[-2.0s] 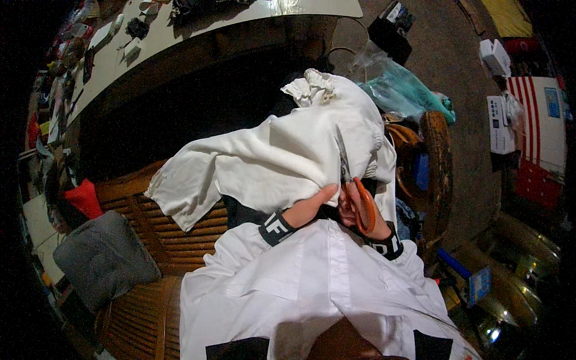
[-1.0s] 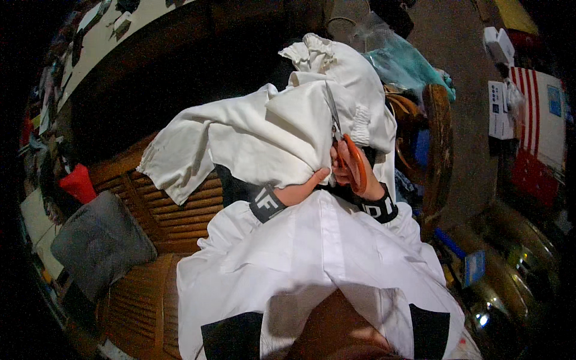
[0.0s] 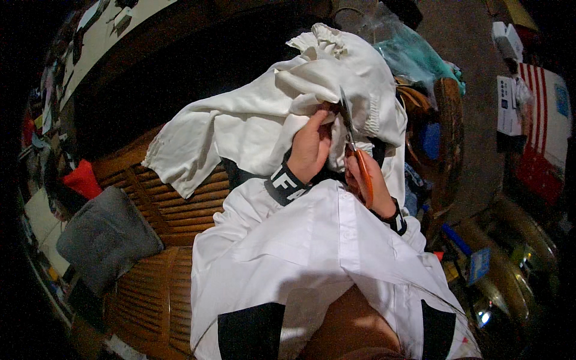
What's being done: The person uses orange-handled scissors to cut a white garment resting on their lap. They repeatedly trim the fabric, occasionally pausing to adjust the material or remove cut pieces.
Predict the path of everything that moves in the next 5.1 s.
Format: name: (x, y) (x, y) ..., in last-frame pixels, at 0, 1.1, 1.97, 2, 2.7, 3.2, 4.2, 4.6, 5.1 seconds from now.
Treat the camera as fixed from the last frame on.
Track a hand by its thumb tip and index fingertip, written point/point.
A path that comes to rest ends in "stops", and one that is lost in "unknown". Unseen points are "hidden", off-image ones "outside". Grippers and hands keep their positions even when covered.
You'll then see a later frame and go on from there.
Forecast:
orange-handled scissors: (352, 147) (335, 148) (339, 140) (339, 140) (340, 136) (342, 133) (345, 134) (343, 138) (345, 141)
left hand: (318, 107)/(328, 100) (308, 97)/(316, 95) (315, 107)/(316, 108) (316, 107)/(316, 108) (318, 103)/(330, 110) (325, 115)/(332, 130) (329, 132)/(330, 138) (315, 123)/(316, 123) (311, 143)/(304, 136)
right hand: (345, 159)/(347, 167) (334, 155)/(326, 166) (341, 144)/(327, 161) (341, 144)/(328, 161) (346, 142)/(324, 157) (345, 138)/(329, 149) (347, 132)/(338, 156) (342, 142)/(335, 159) (348, 151)/(330, 157)

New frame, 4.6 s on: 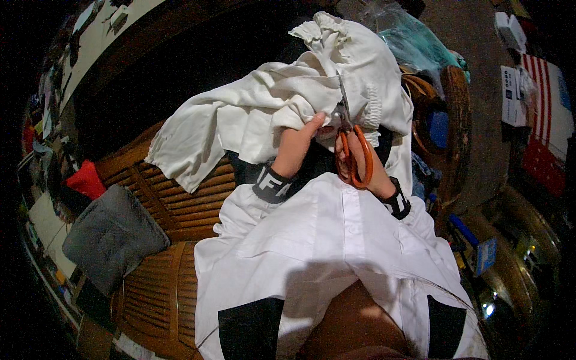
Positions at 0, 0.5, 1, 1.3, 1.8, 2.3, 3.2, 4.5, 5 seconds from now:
orange-handled scissors: (348, 129) (351, 132) (355, 146) (354, 148) (354, 132) (354, 123) (354, 124) (354, 126) (392, 102)
white garment: (284, 101) (277, 94) (271, 96) (268, 98) (271, 99) (276, 100) (275, 101) (272, 105) (271, 104)
left hand: (320, 113)/(320, 113) (317, 135)/(309, 128) (326, 86)/(320, 81) (325, 82)/(324, 83) (339, 75)/(343, 62) (348, 86)/(361, 95) (344, 93)/(343, 87) (344, 98)/(333, 109) (337, 107)/(331, 117)
right hand: (348, 134)/(341, 150) (354, 143)/(335, 148) (359, 163)/(339, 161) (359, 171)/(339, 160) (363, 158)/(334, 152) (349, 151)/(342, 130) (339, 157)/(348, 123) (362, 129)/(348, 153) (405, 101)/(383, 119)

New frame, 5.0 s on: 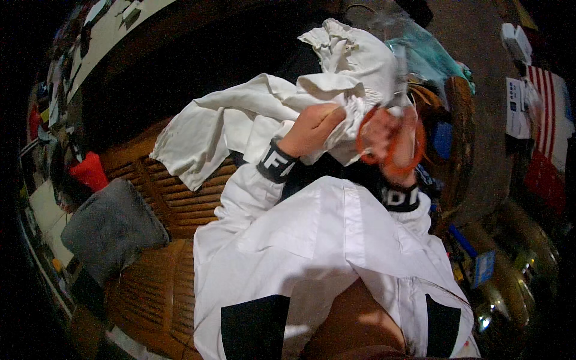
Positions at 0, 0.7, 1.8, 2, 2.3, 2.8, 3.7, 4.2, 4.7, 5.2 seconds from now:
orange-handled scissors: (396, 110) (369, 124) (350, 96) (352, 99) (352, 100) (384, 84) (437, 118) (404, 93) (441, 106) (380, 136)
white garment: (277, 106) (268, 104) (350, 62) (350, 62) (350, 62) (277, 88) (286, 127) (283, 116) (288, 105) (293, 104)
white fabric piece with gathered band: (347, 126) (338, 122) hidden outside outside hidden hidden hidden hidden hidden
left hand: (342, 113)/(335, 122) (326, 108)/(324, 101) unknown
right hand: (409, 109)/(387, 126) (355, 138)/(367, 126) (349, 107)/(359, 95) (351, 109)/(360, 99) (352, 109)/(361, 100) (369, 85)/(372, 89) (429, 120)/(433, 117) (390, 100)/(399, 95) (423, 95)/(423, 99) (372, 149)/(368, 144)

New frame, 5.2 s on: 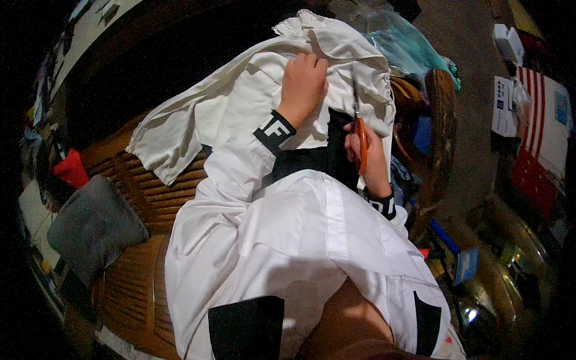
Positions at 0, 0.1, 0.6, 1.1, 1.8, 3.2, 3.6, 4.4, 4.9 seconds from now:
orange-handled scissors: (358, 121) (351, 125) (340, 107) (340, 115) (340, 98) (324, 115) (319, 91) (353, 97) (360, 96)
white garment: (268, 90) (266, 91) (258, 95) (256, 94) (247, 97) (244, 96) (245, 98) (241, 97) (248, 95)
left hand: (326, 81)/(322, 66) (323, 77)/(320, 68) (315, 95)/(319, 84) (313, 98)/(315, 91) (309, 102)/(312, 94) (294, 76)/(293, 68) (299, 94)/(301, 81) (301, 53)/(290, 36) (310, 51)/(301, 44)
right hand: (350, 135)/(346, 130) (348, 142)/(342, 136) (341, 124)/(332, 119) (341, 126)/(330, 127) (345, 102)/(336, 121) (327, 125)/(314, 128) (321, 99)/(308, 107) (347, 101)/(342, 115) (364, 98)/(349, 115)

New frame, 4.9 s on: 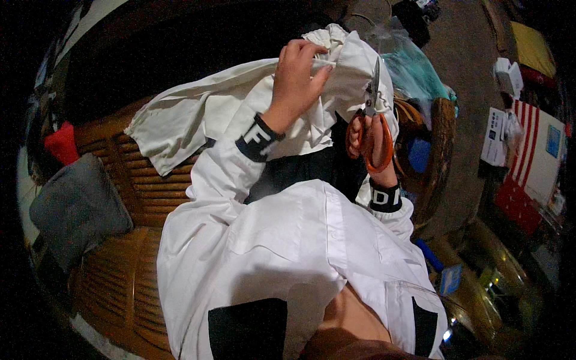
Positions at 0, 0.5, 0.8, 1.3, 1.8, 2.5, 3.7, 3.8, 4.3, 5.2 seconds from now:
orange-handled scissors: (371, 113) (371, 119) (370, 109) (360, 78) (361, 71) (356, 68) (347, 81) (347, 82) (349, 85) (357, 104)
white garment: (265, 97) (273, 96) (268, 97) (260, 97) (259, 96) (251, 95) (250, 99) (249, 100) (249, 97) (256, 96)
left hand: (332, 65)/(324, 56) (350, 73)/(366, 80) (343, 68)/(352, 71) (333, 62)/(336, 68) (329, 59)/(336, 57) (339, 69)/(352, 69) (352, 103)/(351, 102) (352, 104)/(351, 103) (360, 111)/(358, 110) (359, 127)/(360, 125)
right hand: (375, 116)/(358, 130) (380, 120)/(362, 138) (375, 112)/(362, 122) (363, 79)/(361, 95) (364, 70)/(367, 92) (360, 64)/(361, 83) (345, 108)/(359, 73) (346, 107)/(361, 75) (352, 110)/(357, 73) (347, 119)/(364, 103)

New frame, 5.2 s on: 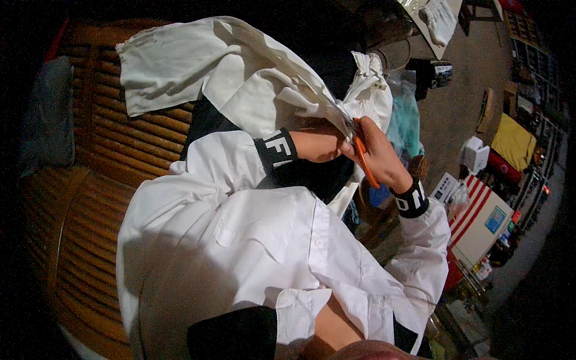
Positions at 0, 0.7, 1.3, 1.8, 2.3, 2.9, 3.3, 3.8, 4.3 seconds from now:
orange-handled scissors: (355, 133) (382, 120) (385, 140) (451, 197) (439, 201) (399, 152) (390, 150) (378, 168) (357, 158)
white garment: (256, 79) (260, 83) (292, 98) (337, 100) (329, 108) (296, 91) (286, 84) (292, 87) (300, 92)
left hand: (341, 151)/(340, 149) (333, 161)/(333, 161) (336, 143)/(342, 139) (344, 136)/(347, 120) (350, 147)/(357, 137) (324, 117)/(321, 104) (329, 115)/(327, 111) (324, 132)/(329, 127) (331, 140)/(330, 125)
right hand: (342, 142)/(358, 133) (390, 116)/(375, 118) (370, 131)/(373, 136) (444, 174)/(446, 174) (445, 188)/(443, 179) (383, 140)/(380, 138) (376, 140)/(377, 140) (362, 162)/(364, 162) (340, 151)/(343, 157)

